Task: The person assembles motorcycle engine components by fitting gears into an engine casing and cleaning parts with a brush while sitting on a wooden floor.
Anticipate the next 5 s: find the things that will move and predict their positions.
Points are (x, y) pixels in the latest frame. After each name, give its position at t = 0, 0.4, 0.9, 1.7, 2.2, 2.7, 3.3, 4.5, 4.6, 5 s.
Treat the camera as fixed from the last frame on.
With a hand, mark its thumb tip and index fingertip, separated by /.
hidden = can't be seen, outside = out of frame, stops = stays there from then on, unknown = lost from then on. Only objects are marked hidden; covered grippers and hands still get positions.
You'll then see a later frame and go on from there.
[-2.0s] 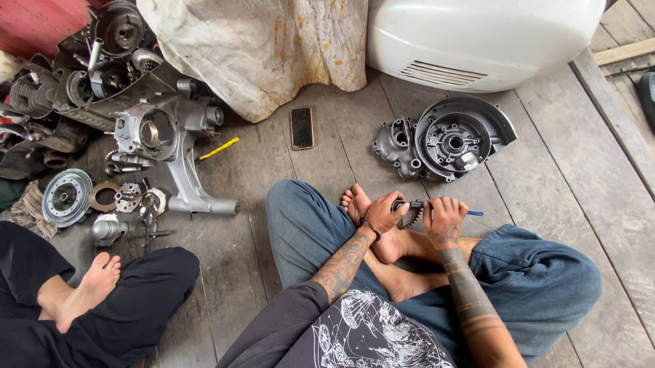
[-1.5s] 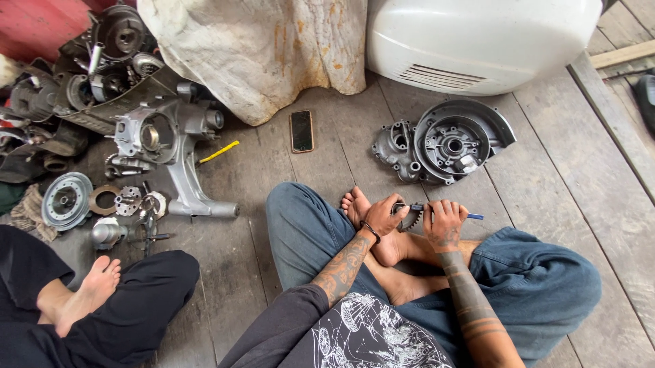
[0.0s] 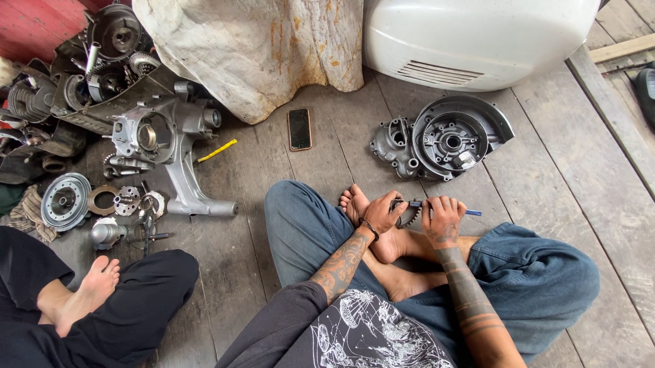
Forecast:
toothed sector gear with shaft: (406, 213) (405, 213) (407, 209) (408, 210) (408, 210) (409, 208) (409, 200) (412, 198) (409, 198) (403, 194)
blue-handled brush: (445, 209) (441, 210) (444, 206) (447, 208) (446, 209) (441, 210) (445, 203) (446, 195) (444, 193) (452, 191)
left hand: (407, 203)/(402, 201) (407, 202)/(403, 200) (409, 200)/(404, 199) (410, 202)/(405, 200) (409, 202)/(405, 200) (407, 198)/(403, 198) (409, 189)/(404, 190) (405, 186)/(402, 182) (403, 187)/(401, 183) (394, 187)/(396, 190)
right hand: (421, 204)/(423, 205) (419, 205)/(421, 206) (423, 202)/(426, 203) (424, 200)/(427, 203) (423, 203)/(426, 206) (422, 202)/(425, 205) (423, 195)/(429, 195) (416, 188)/(425, 187) (415, 186)/(423, 185) (426, 178)/(432, 182)

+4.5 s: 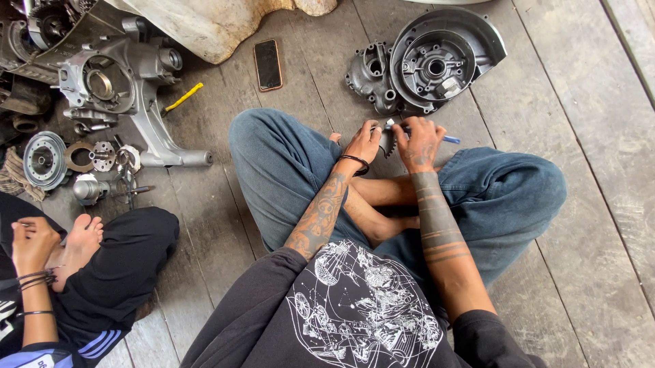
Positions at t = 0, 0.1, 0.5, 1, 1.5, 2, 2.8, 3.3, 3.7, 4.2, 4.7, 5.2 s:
toothed sector gear with shaft: (387, 138) (384, 139) (379, 135) (380, 132) (378, 129) (383, 101) (377, 98) (381, 99) (384, 102) (389, 109) (385, 102) (387, 100)
left hand: (378, 126)/(377, 122) (376, 127)/(376, 122) (368, 127)/(372, 131) (371, 125)/(372, 117) (373, 128)/(374, 120) (370, 99)/(377, 97) (368, 98)/(371, 94) (371, 102)/(374, 96) (380, 108)/(374, 95) (388, 114)/(383, 103) (376, 104)/(378, 103) (382, 104)/(378, 107)
right hand: (392, 127)/(401, 126) (390, 125)/(399, 123) (401, 115)/(408, 119) (395, 126)/(400, 125) (406, 120)/(411, 122) (413, 116)/(418, 119) (414, 117)/(417, 121) (421, 117)/(422, 121) stops

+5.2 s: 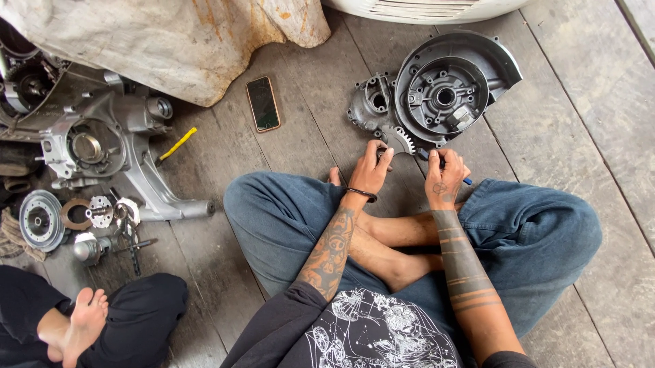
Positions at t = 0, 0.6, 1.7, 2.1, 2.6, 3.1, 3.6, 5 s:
toothed sector gear with shaft: (396, 143) (391, 141) (390, 133) (390, 129) (388, 131) (385, 134) (390, 134) (392, 140)
blue-handled brush: (444, 168) (446, 170) (440, 111) (447, 104) (439, 104) (430, 105) (450, 106) (447, 138)
left hand: (390, 149)/(386, 149) (383, 145)/(380, 142) (384, 141)/(386, 129) (381, 138)/(386, 122) (383, 136)/(389, 121) (384, 139)/(390, 123) (383, 140)/(388, 123) (384, 152)/(386, 130)
right hand: (433, 151)/(433, 157) (433, 154)/(434, 159) (410, 115)/(419, 115) (412, 113)/(420, 113) (409, 110)/(418, 110) (401, 113)/(410, 113) (410, 112)/(423, 109) (418, 138)/(430, 128)

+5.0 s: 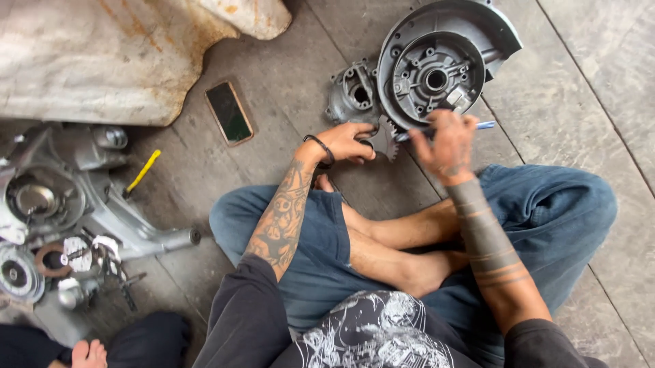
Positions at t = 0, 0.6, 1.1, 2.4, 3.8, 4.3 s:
toothed sector gear with shaft: (382, 139) (390, 161) (383, 174) (373, 164) (369, 156) (367, 155)
blue-handled brush: (444, 131) (434, 165) (435, 175) (433, 170) (436, 167) (421, 165)
left hand: (376, 156)/(373, 125) (390, 183)/(383, 156) (391, 195)/(380, 170) (387, 175)/(373, 165) (375, 167)/(368, 163) (371, 163)/(366, 162)
right hand: (412, 133)/(425, 121) (405, 165)/(417, 147) (403, 175)/(417, 163) (407, 161)/(417, 153) (417, 155)/(421, 152) (398, 163)/(404, 157)

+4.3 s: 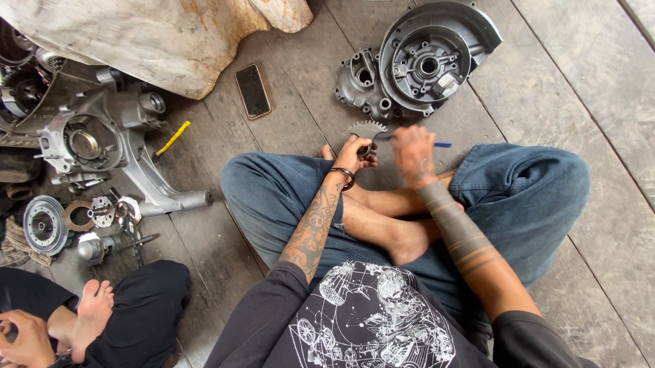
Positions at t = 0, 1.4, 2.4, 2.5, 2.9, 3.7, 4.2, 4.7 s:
toothed sector gear with shaft: (367, 134) (381, 138) stops
left hand: (371, 140)/(367, 141) (382, 147)/(376, 140) (385, 148)/(379, 141) (386, 149)/(379, 141) (386, 150)/(379, 141) (390, 153)/(382, 142) stops

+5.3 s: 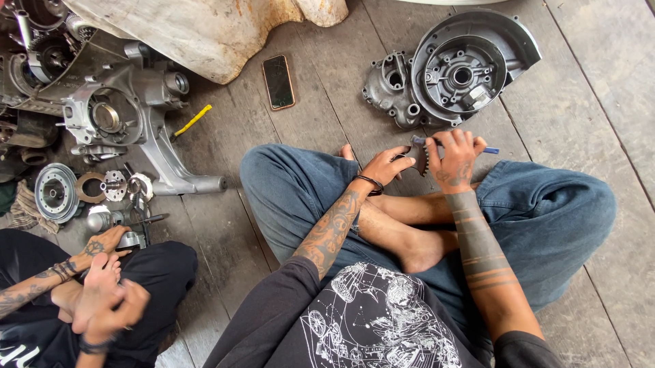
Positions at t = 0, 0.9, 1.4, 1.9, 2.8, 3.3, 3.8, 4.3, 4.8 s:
toothed sector gear with shaft: (418, 154) (408, 150) (401, 147) (408, 150) (400, 158) (397, 154) stops
blue-handled brush: (455, 146) (458, 143) (446, 147) (446, 147) (441, 153) (439, 151) (442, 149) (432, 162) (434, 164)
left hand: (414, 160)/(412, 150) (404, 152)/(401, 144) (395, 156)/(398, 146) (402, 162)/(405, 146) (409, 167)/(409, 157) (404, 163)/(400, 152) (406, 162)/(401, 153) (402, 157)/(397, 150) (402, 158)/(397, 150)
right hand: (427, 137)/(435, 138) (435, 134)/(441, 135) (428, 135)/(432, 140) (429, 136)/(434, 144) (422, 140)/(426, 145) (418, 142)/(425, 144) (419, 141)/(427, 148) (422, 141)/(430, 154) (419, 143)/(427, 155)

